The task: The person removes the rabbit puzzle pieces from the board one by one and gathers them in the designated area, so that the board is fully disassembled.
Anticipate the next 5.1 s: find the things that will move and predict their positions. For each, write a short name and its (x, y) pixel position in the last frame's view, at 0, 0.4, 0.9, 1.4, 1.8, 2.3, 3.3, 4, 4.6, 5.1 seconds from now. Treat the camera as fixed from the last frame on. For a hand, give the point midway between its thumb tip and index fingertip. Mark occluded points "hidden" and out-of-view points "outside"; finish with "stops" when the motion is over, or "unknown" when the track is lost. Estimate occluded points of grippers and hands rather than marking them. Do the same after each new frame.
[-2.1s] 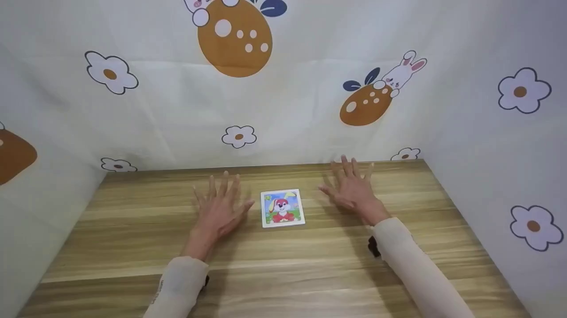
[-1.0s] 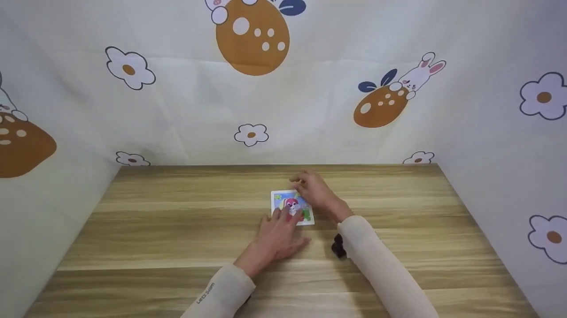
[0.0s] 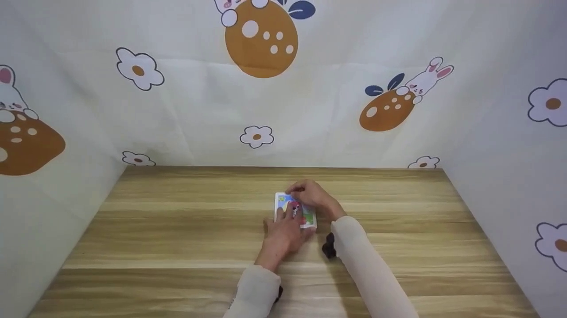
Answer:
green and blue corner puzzle piece: (282, 199) (282, 199) (282, 199) (282, 199) (282, 199) (282, 198) (318, 188) (330, 194) (330, 196) (329, 199)
right hand: (286, 197) (287, 197) (284, 196) (284, 196) (283, 195) (281, 197) (318, 184) (330, 190) (329, 193) (316, 189)

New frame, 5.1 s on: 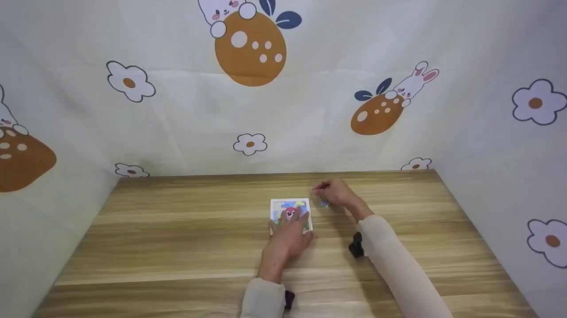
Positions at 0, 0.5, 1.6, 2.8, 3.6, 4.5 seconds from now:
blue and red edge puzzle piece: (290, 206) (290, 206) (290, 206) (289, 205) (290, 201) (321, 189)
right hand: (311, 194) (292, 197) (286, 207) (287, 207) (290, 200) (321, 188)

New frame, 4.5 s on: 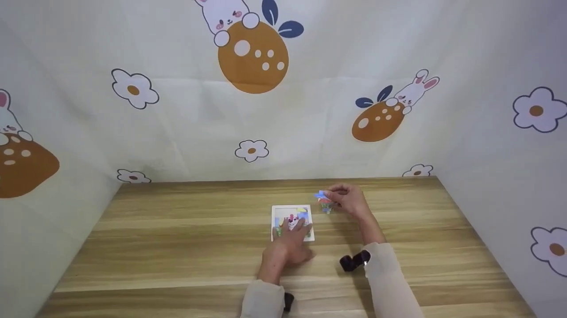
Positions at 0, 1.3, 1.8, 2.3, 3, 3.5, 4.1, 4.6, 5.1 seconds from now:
blue and red edge puzzle piece: (322, 196) (342, 207) stops
left hand: (310, 242) (308, 241) (304, 244) (302, 245) (299, 237) (300, 239) (301, 243) stops
right hand: (323, 195) (342, 206) (341, 207) (322, 200) (296, 216) (297, 216) (298, 219) (298, 221) (304, 210)

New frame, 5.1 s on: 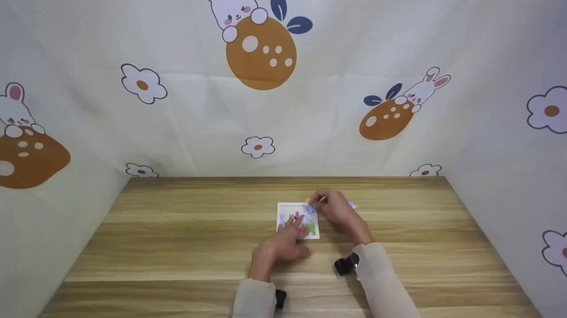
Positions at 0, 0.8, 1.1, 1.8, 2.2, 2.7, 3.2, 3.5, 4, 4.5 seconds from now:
yellow and blue corner puzzle piece: (310, 207) (333, 195) (355, 193) (367, 206) stops
right hand: (309, 208) (333, 198) (356, 194) (366, 204) (364, 207) (342, 193) (300, 202) (292, 207) (292, 213) (290, 215)

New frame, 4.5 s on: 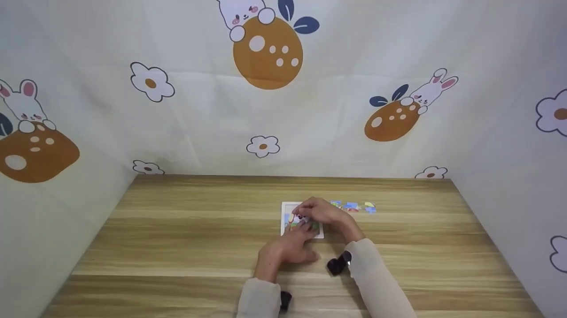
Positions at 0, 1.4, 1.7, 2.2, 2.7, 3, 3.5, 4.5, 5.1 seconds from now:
blue, yellow and white edge puzzle piece: (290, 217) (290, 216) (294, 207) (324, 205) (339, 217) stops
right hand: (294, 215) (292, 216) (298, 206) (325, 203) (341, 217) (339, 217) (340, 208) (316, 215) (308, 214)

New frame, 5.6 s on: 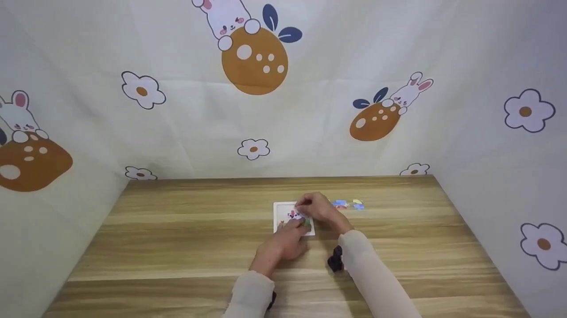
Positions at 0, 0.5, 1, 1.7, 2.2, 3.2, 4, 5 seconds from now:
rabbit face center puzzle piece: (293, 216) (294, 217) (294, 217) (295, 218) (293, 216) (344, 216) (342, 216) hidden
left hand: (306, 238) (306, 242) (311, 243) (313, 244) (312, 245) (313, 246) (306, 251) (304, 254)
right hand: (293, 211) (290, 215) (291, 214) (292, 213) (289, 212) (341, 211) (336, 214) (305, 219)

